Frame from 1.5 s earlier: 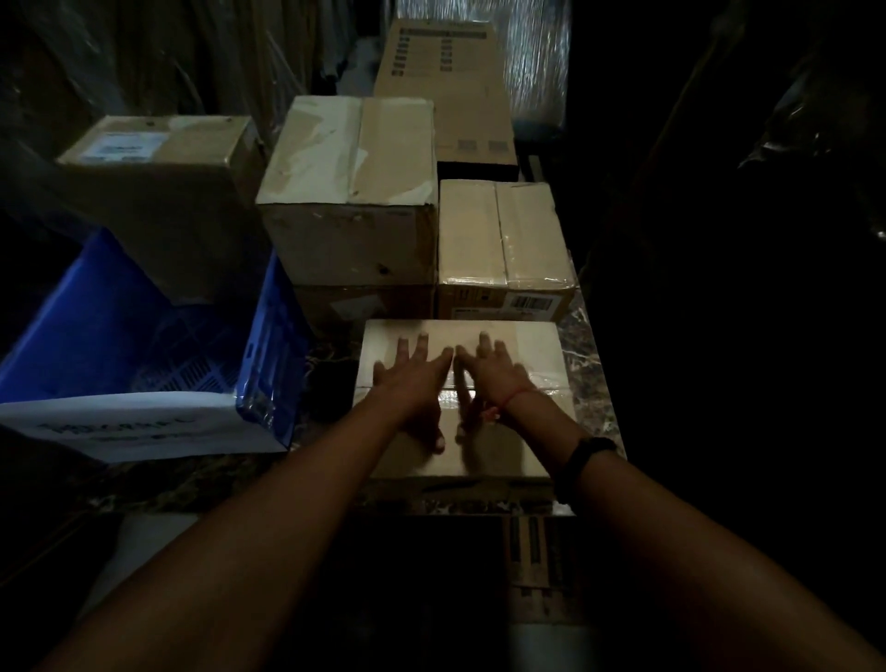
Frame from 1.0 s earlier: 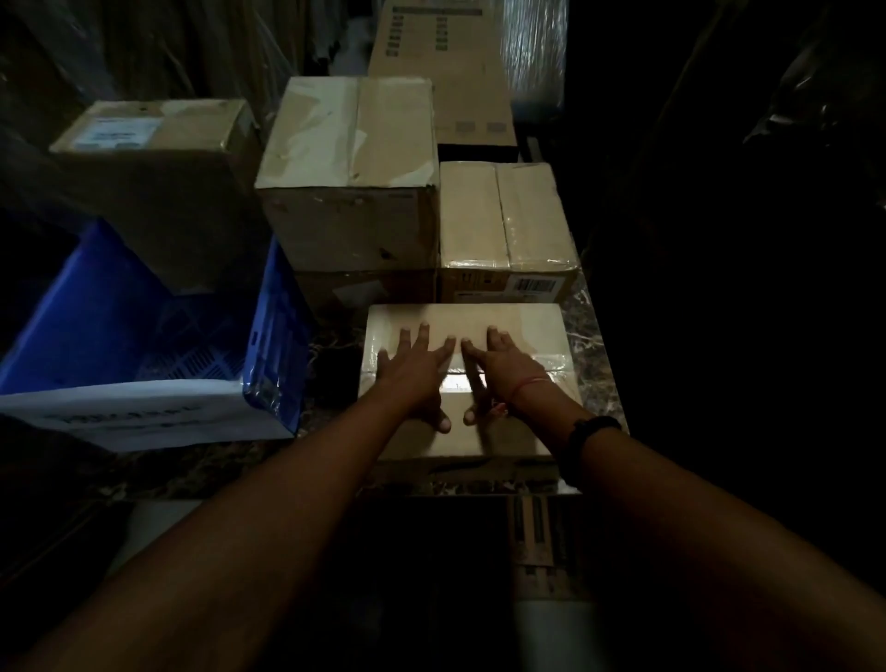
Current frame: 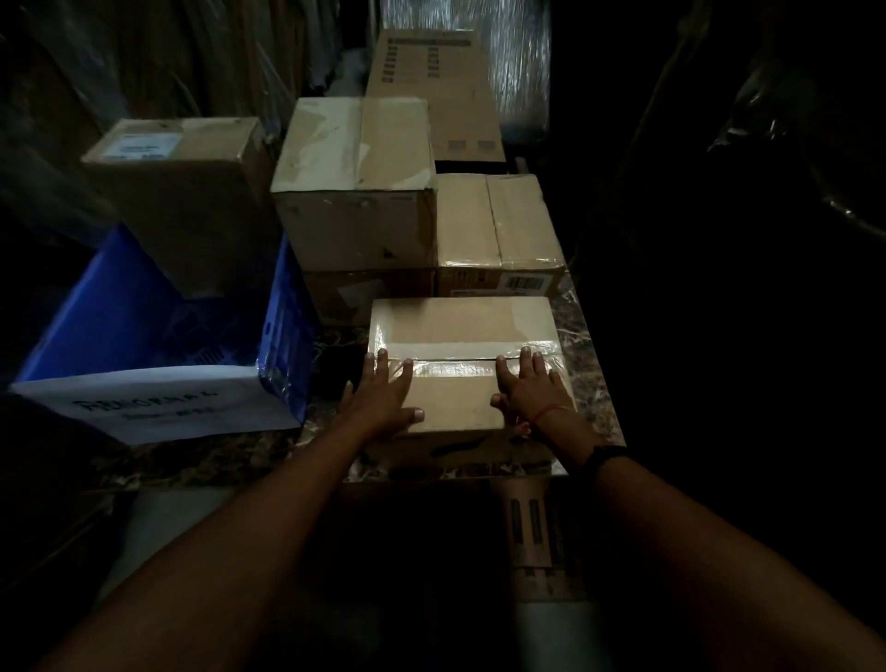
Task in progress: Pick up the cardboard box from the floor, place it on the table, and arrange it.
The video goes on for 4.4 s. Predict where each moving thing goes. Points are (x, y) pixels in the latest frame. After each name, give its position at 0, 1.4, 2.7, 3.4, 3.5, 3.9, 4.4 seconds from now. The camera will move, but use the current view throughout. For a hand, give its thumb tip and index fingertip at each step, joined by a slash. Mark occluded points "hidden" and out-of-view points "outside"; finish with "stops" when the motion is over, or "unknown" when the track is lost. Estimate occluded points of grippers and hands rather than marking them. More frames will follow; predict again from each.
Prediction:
left hand: (420, 413)/(407, 358) (384, 311)/(369, 296) (459, 336)/(459, 328) (449, 338)/(458, 326) (449, 345)/(462, 324) (422, 324)/(391, 296) (437, 325)/(387, 293)
right hand: (491, 394)/(502, 353) (546, 326)/(562, 299) (465, 342)/(467, 330) (452, 348)/(445, 338) (476, 331)/(470, 327) (552, 341)/(566, 344) (559, 334)/(555, 338)

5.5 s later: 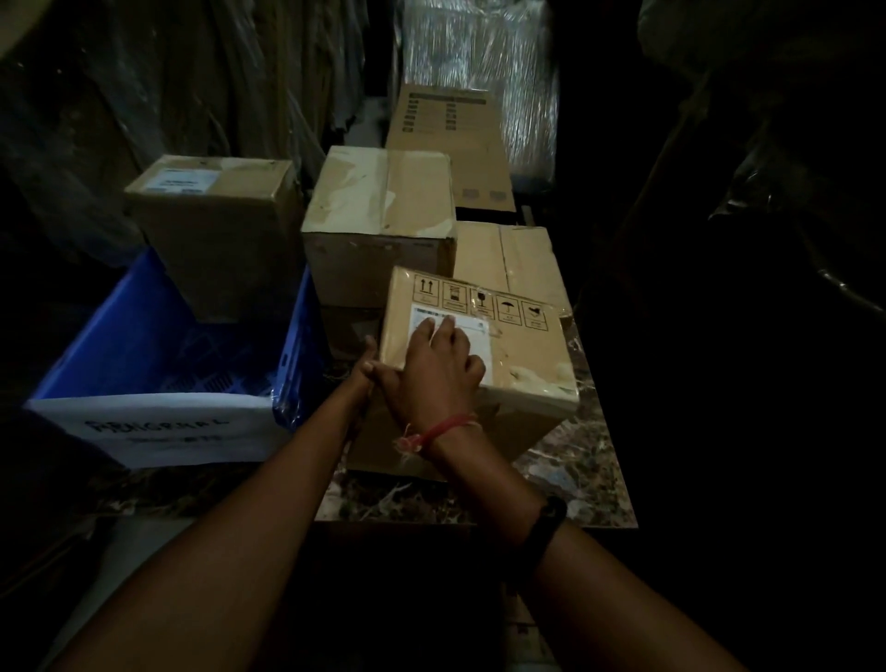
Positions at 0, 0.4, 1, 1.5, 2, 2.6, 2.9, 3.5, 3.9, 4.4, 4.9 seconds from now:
torn brown cardboard box: (473, 371) (458, 384) (453, 385) (454, 367) (395, 340) (36, 257) (15, 188) (158, 253) (178, 263) (187, 269) (172, 265)
left hand: (375, 349)/(390, 374) (374, 342)/(399, 352) (387, 309)/(387, 323) (399, 316)/(376, 303) (288, 256)/(251, 224) outside outside (83, 207)/(67, 200) (110, 222)/(101, 212) (127, 229)/(113, 220) (107, 218)/(69, 215)
right hand: (369, 356)/(433, 310) (346, 382)/(407, 330) (486, 343)/(554, 320) (484, 324)/(528, 326) (473, 262)/(538, 245) (114, 144)/(183, 162) (76, 102)/(112, 109) (201, 209)/(220, 221) (219, 226)/(251, 237) (226, 225)/(255, 242) (193, 202)/(223, 221)

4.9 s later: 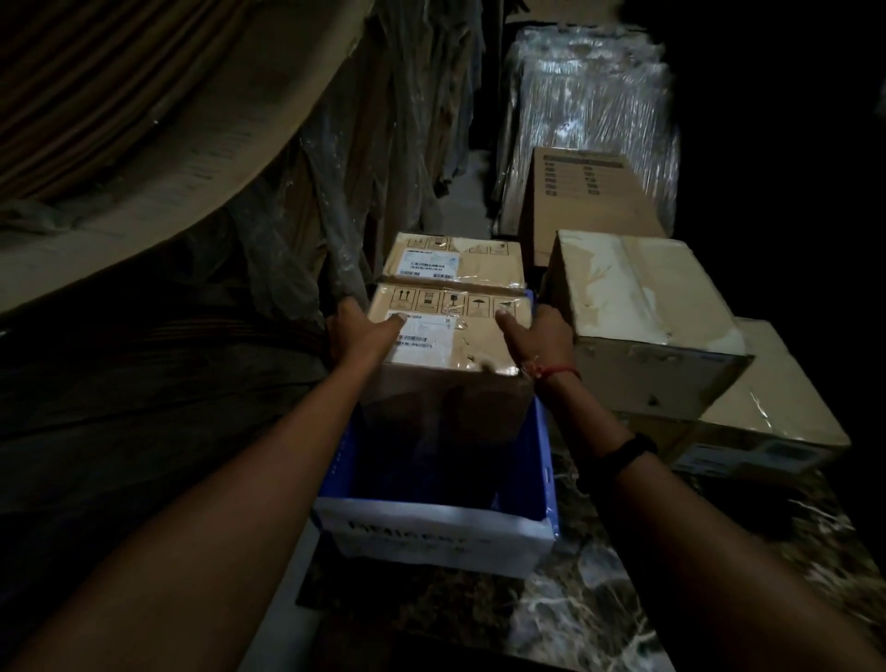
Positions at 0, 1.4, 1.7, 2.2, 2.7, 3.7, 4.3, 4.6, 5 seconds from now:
left hand: (405, 314)/(359, 306) outside outside outside outside outside outside outside outside
right hand: (499, 308)/(516, 324) outside outside outside outside outside outside outside outside

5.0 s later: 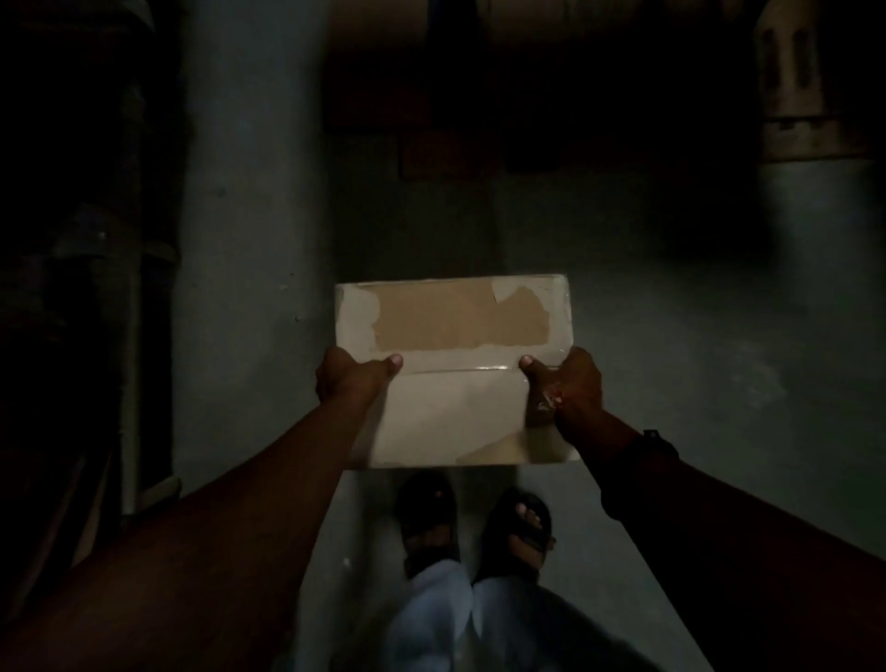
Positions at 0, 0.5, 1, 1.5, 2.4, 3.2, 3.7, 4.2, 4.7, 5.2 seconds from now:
cardboard box with pale tape patches: (457, 371) outside hidden hidden hidden hidden hidden hidden hidden hidden

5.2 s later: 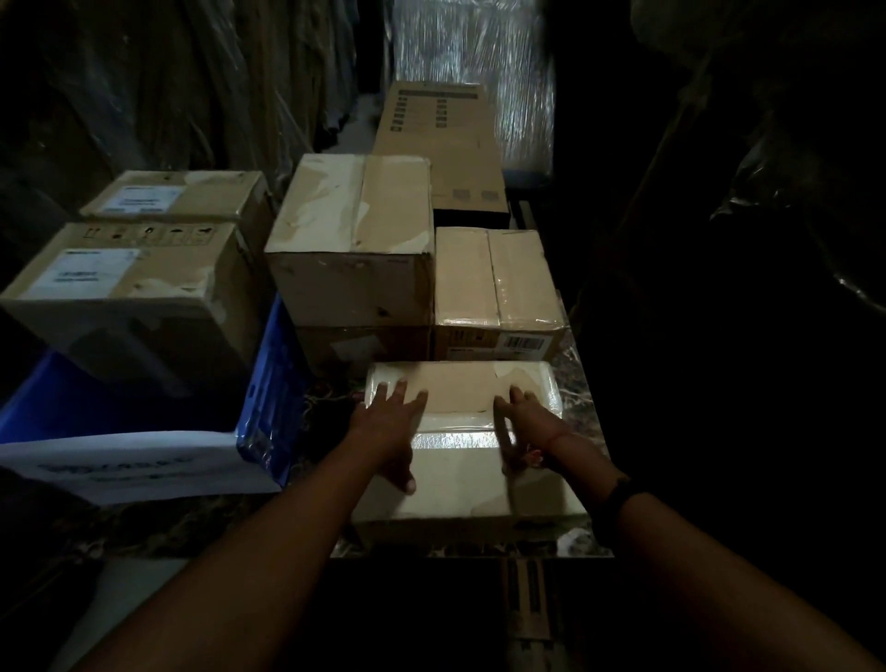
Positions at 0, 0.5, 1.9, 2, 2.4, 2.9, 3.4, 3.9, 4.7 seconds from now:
cardboard box with pale tape patches: (468, 449) (463, 447) (468, 452) (469, 453) (469, 468) (471, 430) stops
left hand: (410, 488)/(422, 384) (417, 493)/(416, 399) (377, 549)/(369, 469) (379, 536)/(367, 463) (381, 436)/(339, 431) (434, 429)/(376, 369) (460, 431)/(460, 358) (447, 436)/(422, 354) (446, 424)/(410, 360)
right hand: (510, 439)/(495, 396) (505, 456)/(511, 408) (539, 546)/(583, 495) (548, 537)/(576, 500) (558, 451)/(584, 455) (534, 393)/(570, 370) (461, 415)/(470, 366) (486, 407)/(511, 361) (520, 420)/(537, 393)

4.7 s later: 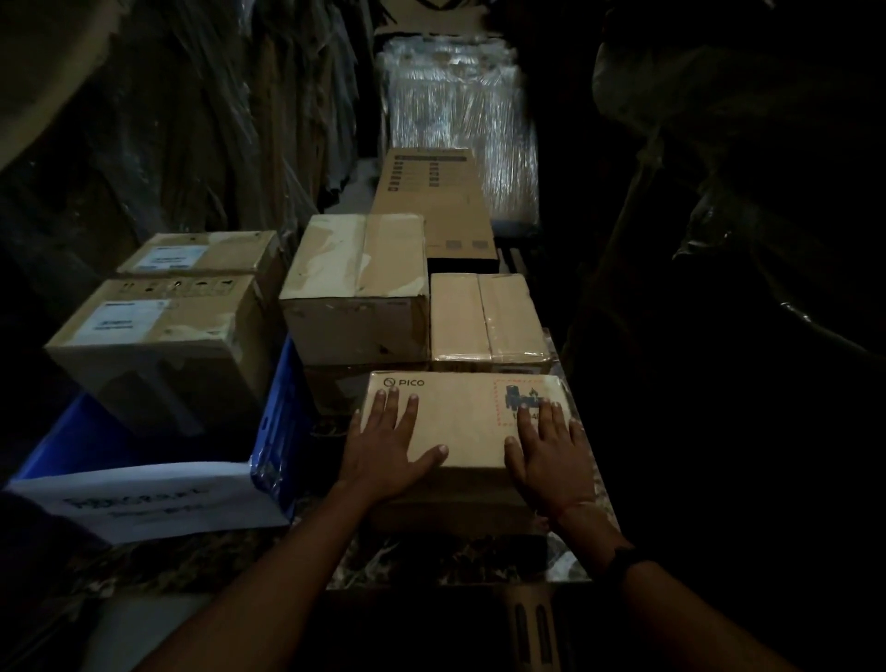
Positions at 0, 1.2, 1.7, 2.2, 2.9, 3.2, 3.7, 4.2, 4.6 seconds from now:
cardboard box with pale tape patches: (465, 446) (472, 488) stops
left hand: (443, 445)/(409, 389) (386, 444)/(377, 476) (423, 477)/(392, 427) (451, 517)/(461, 422) (424, 522)/(426, 431) (428, 541)/(413, 453) (428, 538)/(373, 479) (397, 513)/(387, 503) (391, 426)/(384, 450)
right hand: (511, 441)/(526, 418) (554, 441)/(565, 450) (534, 450)/(557, 432) (482, 484)/(465, 430) (538, 490)/(516, 440) (523, 515)/(520, 458) (524, 544)/(567, 488) (565, 529)/(572, 471) (564, 441)/(578, 408)

